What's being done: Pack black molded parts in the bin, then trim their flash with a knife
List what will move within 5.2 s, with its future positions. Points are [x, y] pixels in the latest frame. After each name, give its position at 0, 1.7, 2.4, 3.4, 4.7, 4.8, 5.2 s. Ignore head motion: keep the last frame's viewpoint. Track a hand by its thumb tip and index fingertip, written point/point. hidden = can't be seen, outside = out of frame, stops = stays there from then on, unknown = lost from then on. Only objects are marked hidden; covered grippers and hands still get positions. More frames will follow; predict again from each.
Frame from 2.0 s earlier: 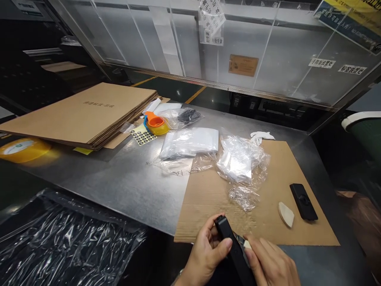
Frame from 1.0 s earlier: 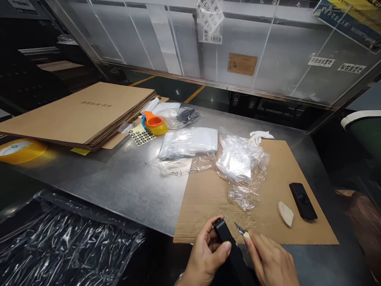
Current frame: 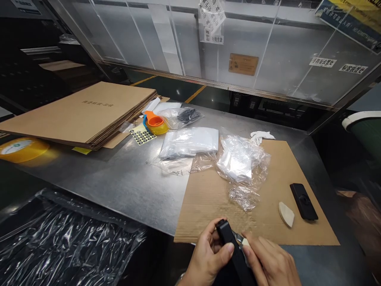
black molded plastic shell: [233, 252] hidden [238, 216] [238, 216] [227, 238] [226, 240] [227, 236]
utility knife: [245, 244] [270, 260] stops
small clear plastic film: hidden hidden hidden [252, 179] [220, 200] [220, 201] [210, 201]
right hand: [248, 249]/[241, 238] [246, 174]/[242, 175] [256, 161]/[255, 165] [256, 175]/[257, 178] unknown

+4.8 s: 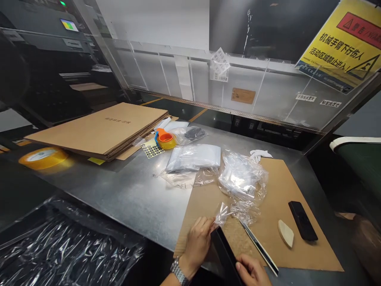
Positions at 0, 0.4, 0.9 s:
black molded plastic shell: [226, 256] [226, 252] [224, 240]
small clear plastic film: [221, 214] [211, 215] [215, 214]
left hand: [212, 225]/[217, 223] [212, 232]/[214, 229] [210, 239]/[216, 230]
right hand: [234, 263]/[234, 276] [239, 260]/[236, 262] [233, 242]/[232, 252]

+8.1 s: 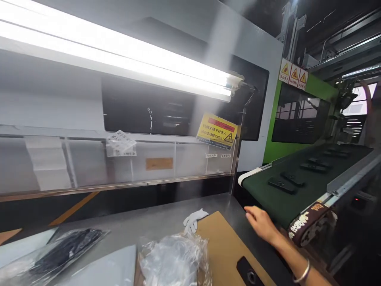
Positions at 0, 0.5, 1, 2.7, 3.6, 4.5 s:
black molded plastic shell: [282, 185] [278, 185] outside outside outside outside
right hand: [248, 216]/[244, 212] [280, 187]/[282, 186] outside outside outside unknown

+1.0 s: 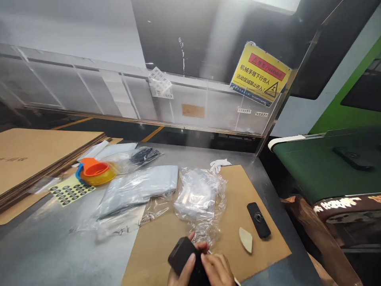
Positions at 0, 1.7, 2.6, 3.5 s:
black molded plastic shell: [189, 264] outside outside outside
beige wedge-shaped pad: [246, 240] [217, 277] outside hidden
left hand: [192, 254]/[191, 236] [162, 252]/[186, 245] [178, 258]/[202, 256] [168, 258]/[178, 260]
right hand: [210, 275]/[209, 251] outside/[211, 272] outside unknown

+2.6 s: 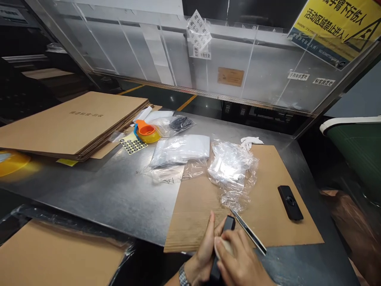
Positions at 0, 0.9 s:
black molded plastic shell: [223, 246] [209, 234]
left hand: [217, 213]/[235, 218] [207, 211]/[216, 215]

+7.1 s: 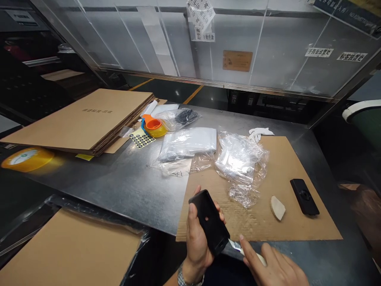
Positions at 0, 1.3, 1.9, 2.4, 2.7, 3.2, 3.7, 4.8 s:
black molded plastic shell: [209, 222] [217, 221] [235, 241] [242, 262] [243, 265] [243, 256] [237, 252] [228, 224]
utility knife: [249, 253] hidden [239, 258] [261, 235] [270, 237] [271, 226] [263, 236] [267, 211]
left hand: [193, 203]/[198, 188] [206, 198]/[213, 186] [229, 209]/[245, 227] [236, 221]/[257, 258] [238, 224]/[259, 260] [234, 219]/[239, 214] [231, 214]/[241, 215] [225, 203]/[231, 204]

